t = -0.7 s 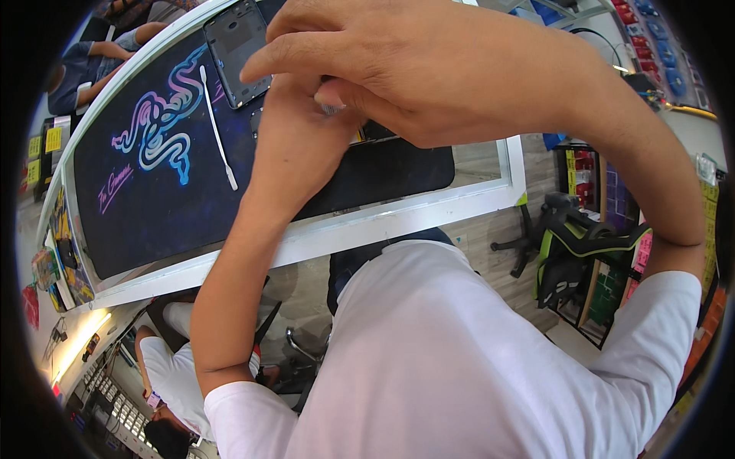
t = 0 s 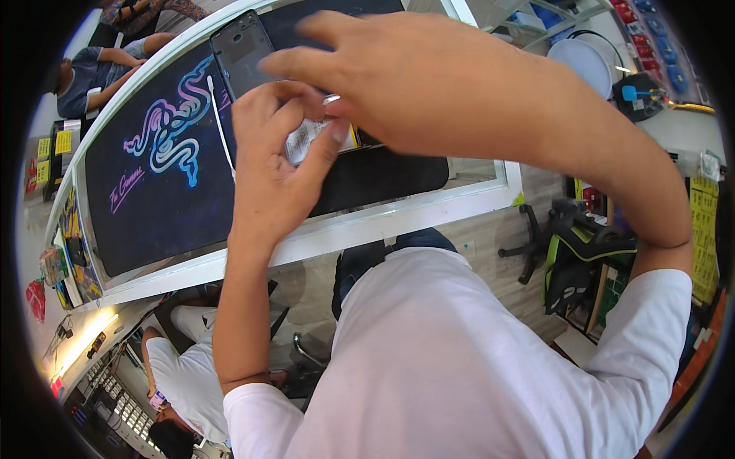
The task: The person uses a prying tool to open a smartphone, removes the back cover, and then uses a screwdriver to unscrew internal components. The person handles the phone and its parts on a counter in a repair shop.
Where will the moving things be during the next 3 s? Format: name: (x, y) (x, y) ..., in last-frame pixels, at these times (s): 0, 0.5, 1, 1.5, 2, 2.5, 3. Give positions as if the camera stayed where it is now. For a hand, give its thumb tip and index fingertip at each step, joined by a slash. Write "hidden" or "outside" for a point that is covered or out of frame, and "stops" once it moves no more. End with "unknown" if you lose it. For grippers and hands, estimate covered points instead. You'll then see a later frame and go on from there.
thin metal screwdriver: (332, 100) (380, 98) (380, 100) hidden hidden hidden hidden
left hand: (342, 130)/(328, 118) (326, 142)/(318, 127) (327, 142)/(320, 127) (340, 144)/(339, 120) (369, 115)/(357, 90) (358, 143)/(339, 110) (351, 166)/(332, 104)
right hand: (353, 107)/(312, 69) (419, 112)/(392, 97) (409, 107)/(374, 89) (401, 119)/(367, 97) (360, 142)/(268, 99) (362, 135)/(268, 92) (386, 128)/(300, 110)

